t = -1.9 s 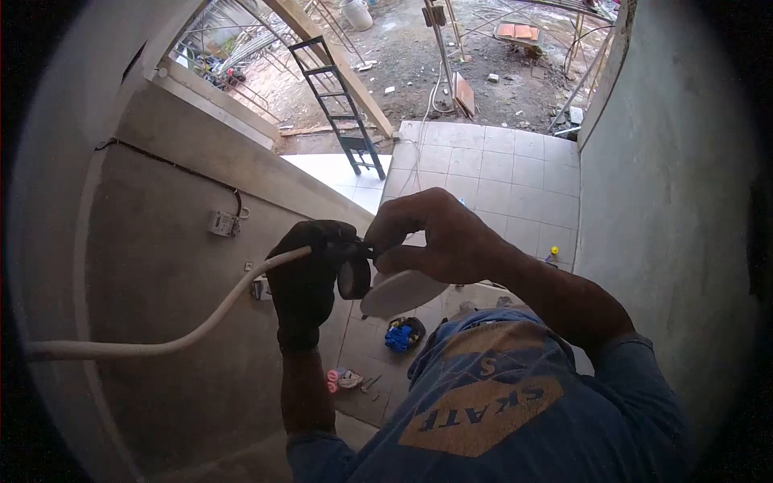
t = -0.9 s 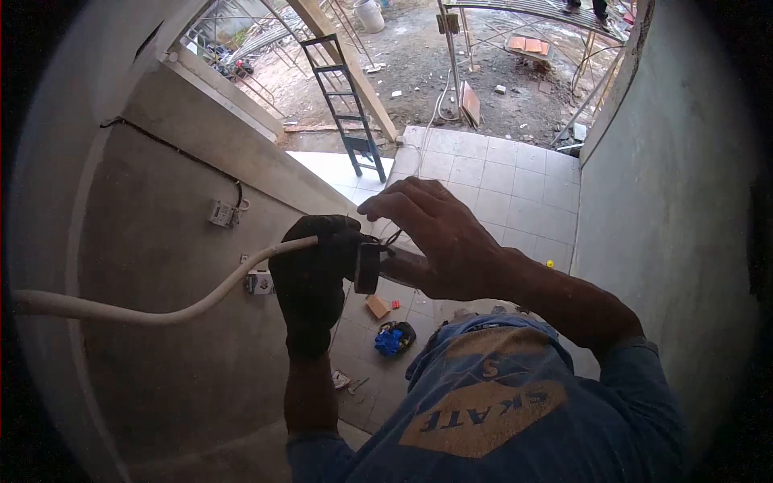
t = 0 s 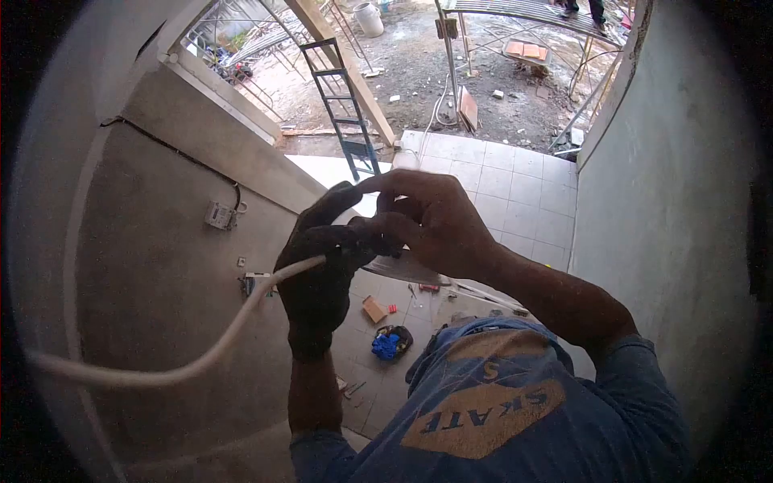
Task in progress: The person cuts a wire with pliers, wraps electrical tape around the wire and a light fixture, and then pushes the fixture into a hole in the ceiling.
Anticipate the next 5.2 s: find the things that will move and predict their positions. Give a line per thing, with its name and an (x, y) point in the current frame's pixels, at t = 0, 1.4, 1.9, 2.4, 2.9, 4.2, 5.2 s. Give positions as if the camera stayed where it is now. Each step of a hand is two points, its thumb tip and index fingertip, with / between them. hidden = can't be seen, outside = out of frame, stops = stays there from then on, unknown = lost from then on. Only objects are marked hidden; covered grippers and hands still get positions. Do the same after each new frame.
black electrical tape roll: (366, 232) (361, 265) (379, 216) (379, 249) (372, 275) (374, 238) (357, 261)
white electrical cable: (217, 350) (215, 333) (240, 357) (256, 395) (249, 370) (262, 327) (273, 227)
round white light fixture: (407, 268) (394, 276) (418, 287) (441, 296) (446, 291) (425, 267) (421, 330)
left hand: (359, 229)/(357, 219) (357, 251)/(352, 236) (381, 261)/(361, 246) (408, 282)/(370, 200) (394, 272)/(383, 239) (390, 267)/(392, 245) (382, 281)/(410, 272)
right hand: (377, 222)/(365, 193) (372, 291)/(354, 232) (380, 251)/(364, 201) (386, 272)/(369, 205) (418, 274)/(396, 240) (392, 268)/(381, 248) (374, 255)/(360, 247)

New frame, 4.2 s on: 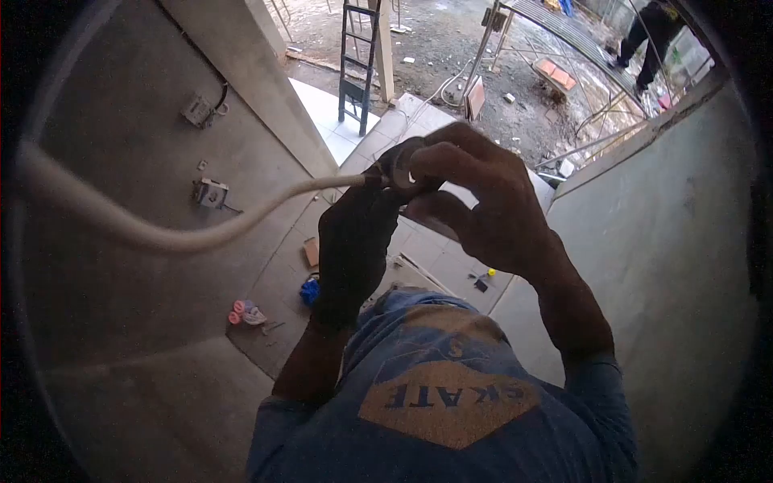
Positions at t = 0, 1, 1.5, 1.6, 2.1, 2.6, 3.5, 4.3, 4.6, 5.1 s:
black electrical tape roll: (405, 167) (364, 188) (388, 215) (380, 213) (371, 205) (377, 168) (329, 207) (358, 188) (348, 198) (345, 177)
white electrical cable: (223, 233) (281, 117) (356, 52) (358, 59) (368, 47) (335, 21) (383, 43) (353, 23) (403, 58) (384, 10)
round white light fixture: (435, 221) (413, 287) (409, 282) (410, 269) (394, 260) (382, 269) hidden (376, 258) stops
left hand: (394, 207)/(408, 184) (393, 218)/(423, 220) (410, 216)/(415, 211) (391, 217)/(390, 197) (380, 211)/(370, 187) (360, 214)/(383, 200) (364, 205)/(356, 188) (359, 196)/(370, 182) (354, 201)/(339, 175) (373, 205)/(383, 194)
right hand: (408, 207)/(413, 180) (388, 188)/(375, 174) (381, 202)/(352, 185) (385, 197)/(347, 168) (370, 239)/(364, 203) (385, 175)/(377, 158) (356, 257)/(322, 204) (342, 170)/(337, 105) (355, 225)/(348, 200) (350, 174)/(344, 166)

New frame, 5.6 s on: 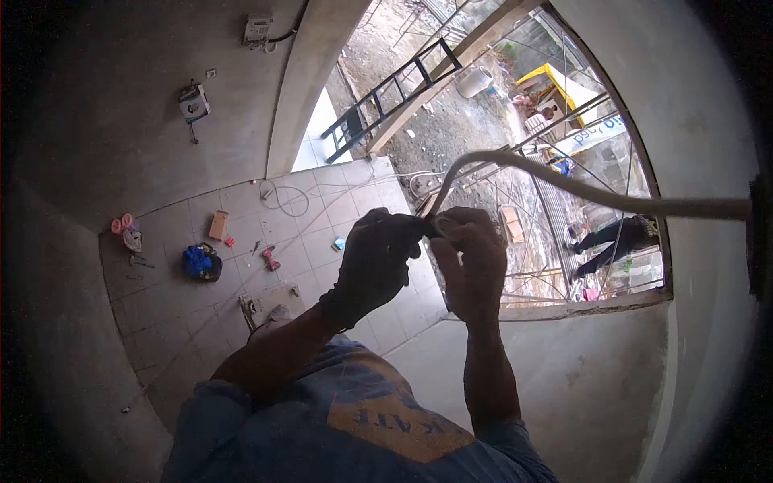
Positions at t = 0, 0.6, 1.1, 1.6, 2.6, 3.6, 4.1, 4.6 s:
black electrical tape roll: (447, 227) (436, 236) (453, 265) (470, 295) hidden hidden hidden hidden
white electrical cable: (550, 176) (547, 180) (555, 222) (590, 245) (708, 192) hidden hidden (717, 120)
round white light fixture: hidden hidden hidden hidden (449, 323) (545, 357) (556, 330) (431, 377)
left hand: (413, 241)/(428, 232) (414, 245)/(435, 197) (425, 272)/(434, 267) (468, 299)/(447, 310) (516, 252)/(519, 244) (725, 132)/(697, 115) (724, 161)/(691, 126) (628, 279)/(620, 265)
right hand: (430, 243)/(440, 228) (467, 227)/(472, 203) (447, 243)/(449, 240) (475, 283)/(459, 276) unknown

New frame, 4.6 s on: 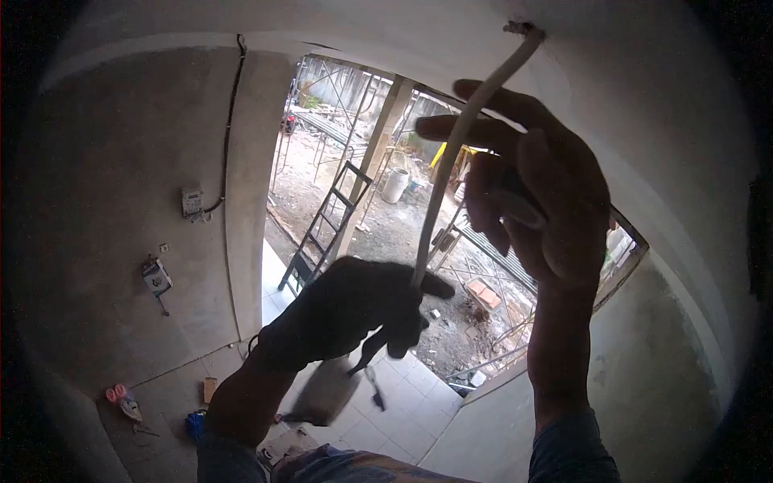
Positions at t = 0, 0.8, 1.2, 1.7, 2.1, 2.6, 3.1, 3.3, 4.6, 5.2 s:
black electrical tape roll: (517, 204) (495, 223) (485, 230) hidden hidden hidden (561, 143) (542, 131) (532, 118) hidden
white electrical cable: (455, 142) (495, 185) (498, 163) (460, 138) (472, 143) (540, 93) (521, 58) (512, 56) (502, 61) (523, 71)
round white light fixture: (324, 392) (364, 389) (373, 312) (377, 337) (421, 312) (417, 294) (409, 264) (405, 245) (424, 244) (400, 270)
left hand: (423, 298)/(437, 291) (420, 342)/(422, 336) (393, 275)/(400, 257) (427, 287)/(433, 272) (450, 288)/(460, 271) (483, 286)/(496, 244) (501, 124)/(519, 87) (503, 104)/(504, 95) (466, 140)/(463, 121) (512, 165)/(495, 144)
right hand: (530, 126)/(472, 94) (441, 211)/(438, 218) (493, 167)/(456, 154) (448, 154)/(454, 154) (467, 181)/(460, 155) (543, 100)/(540, 84) (534, 98)/(542, 62) (515, 90)/(528, 59) (502, 67)/(515, 39) (429, 244)/(444, 170)

